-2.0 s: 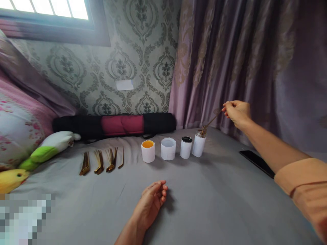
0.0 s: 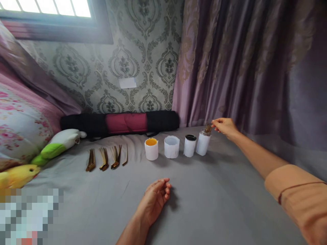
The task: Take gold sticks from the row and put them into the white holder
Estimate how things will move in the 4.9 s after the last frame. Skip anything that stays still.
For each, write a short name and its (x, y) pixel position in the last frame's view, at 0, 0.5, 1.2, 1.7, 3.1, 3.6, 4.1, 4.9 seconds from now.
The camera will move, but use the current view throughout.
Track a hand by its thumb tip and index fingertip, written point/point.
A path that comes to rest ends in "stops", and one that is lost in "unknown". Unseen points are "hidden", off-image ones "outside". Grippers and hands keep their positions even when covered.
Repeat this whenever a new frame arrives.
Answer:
left hand: (166, 181)/(168, 180) (166, 181)/(168, 180) (166, 180)/(168, 180) (166, 181)/(168, 180) (165, 181)/(167, 179) (165, 180)/(167, 179) (166, 180)/(168, 179) (144, 170)/(143, 170)
right hand: (212, 121)/(211, 124) (211, 124)/(211, 126) (210, 126)/(210, 126) (210, 128)/(210, 129) (215, 126)/(212, 125) (198, 141)/(196, 141) (176, 162)/(174, 165) (176, 165)/(174, 169)

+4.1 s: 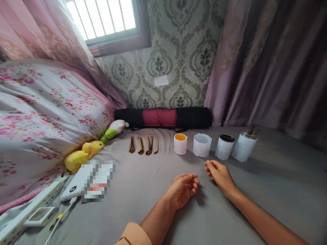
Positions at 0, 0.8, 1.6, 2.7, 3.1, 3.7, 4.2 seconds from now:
left hand: (194, 176)/(197, 176) (174, 161)/(172, 161) (157, 154)/(158, 153) (156, 152)/(157, 152) (156, 152)/(158, 152) (156, 152)/(158, 151) (158, 150)/(159, 149)

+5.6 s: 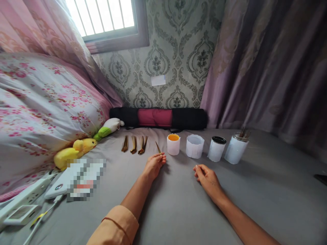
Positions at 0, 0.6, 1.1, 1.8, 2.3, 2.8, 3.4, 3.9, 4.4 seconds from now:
thin gold stick: (159, 149) (160, 151) (161, 148) (169, 142) (180, 144) (189, 154) (193, 162) (199, 164) (199, 165)
left hand: (164, 157)/(164, 154) (167, 159)/(168, 157) (169, 159)/(170, 157) (173, 165)/(175, 160) (175, 168)/(180, 163) (176, 171)/(182, 166) (179, 175)/(183, 169) (180, 176)/(184, 171) (178, 173)/(183, 169)
right hand: (196, 166)/(193, 171) (196, 167)/(194, 171) (196, 166)/(194, 171) (196, 167)/(194, 171) (197, 166)/(194, 170) (198, 165)/(194, 168) (197, 167)/(193, 163) stops

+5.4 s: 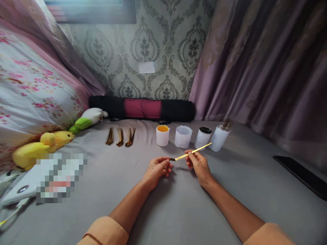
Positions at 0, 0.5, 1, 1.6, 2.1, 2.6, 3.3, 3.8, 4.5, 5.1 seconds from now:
thin gold stick: (191, 152) (191, 153) (190, 154) (190, 156) (189, 157) (189, 157) (188, 158) (188, 158) (190, 154) (215, 139)
right hand: (189, 152)/(186, 152) (189, 153)/(185, 154) (188, 154)/(185, 155) (188, 155)/(185, 156) (193, 153)/(188, 154) (196, 151)/(192, 152) (205, 148)/(201, 149) (210, 147)/(205, 148) (213, 144)/(209, 146) (244, 126)/(240, 129)

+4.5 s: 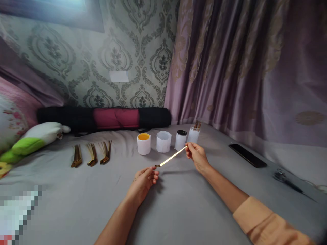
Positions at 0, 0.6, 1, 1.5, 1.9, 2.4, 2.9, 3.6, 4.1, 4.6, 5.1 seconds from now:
thin gold stick: (172, 157) (190, 139) (202, 125) (210, 114) (209, 114) (204, 116) (200, 122) (198, 126) stops
right hand: (189, 143)/(186, 145) (208, 126)/(206, 128) (220, 112)/(217, 114) (229, 101)/(223, 103) (226, 100)/(221, 101) (216, 101)/(211, 103) (205, 109)/(202, 110) (201, 116)/(199, 117) (200, 119)/(199, 120) unknown

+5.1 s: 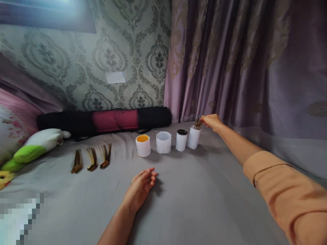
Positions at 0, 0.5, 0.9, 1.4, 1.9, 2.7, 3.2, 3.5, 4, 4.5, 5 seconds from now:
left hand: (151, 171)/(154, 169) (151, 171)/(154, 169) (151, 170)/(153, 169) (150, 169)/(153, 168) (151, 169)/(153, 168) (145, 165)/(143, 165) (107, 157)/(106, 159) unknown
right hand: (201, 117)/(200, 120) (206, 112)/(203, 115) (208, 108)/(204, 111) (182, 135)/(180, 138) (166, 155)/(164, 160) (166, 158)/(164, 164) stops

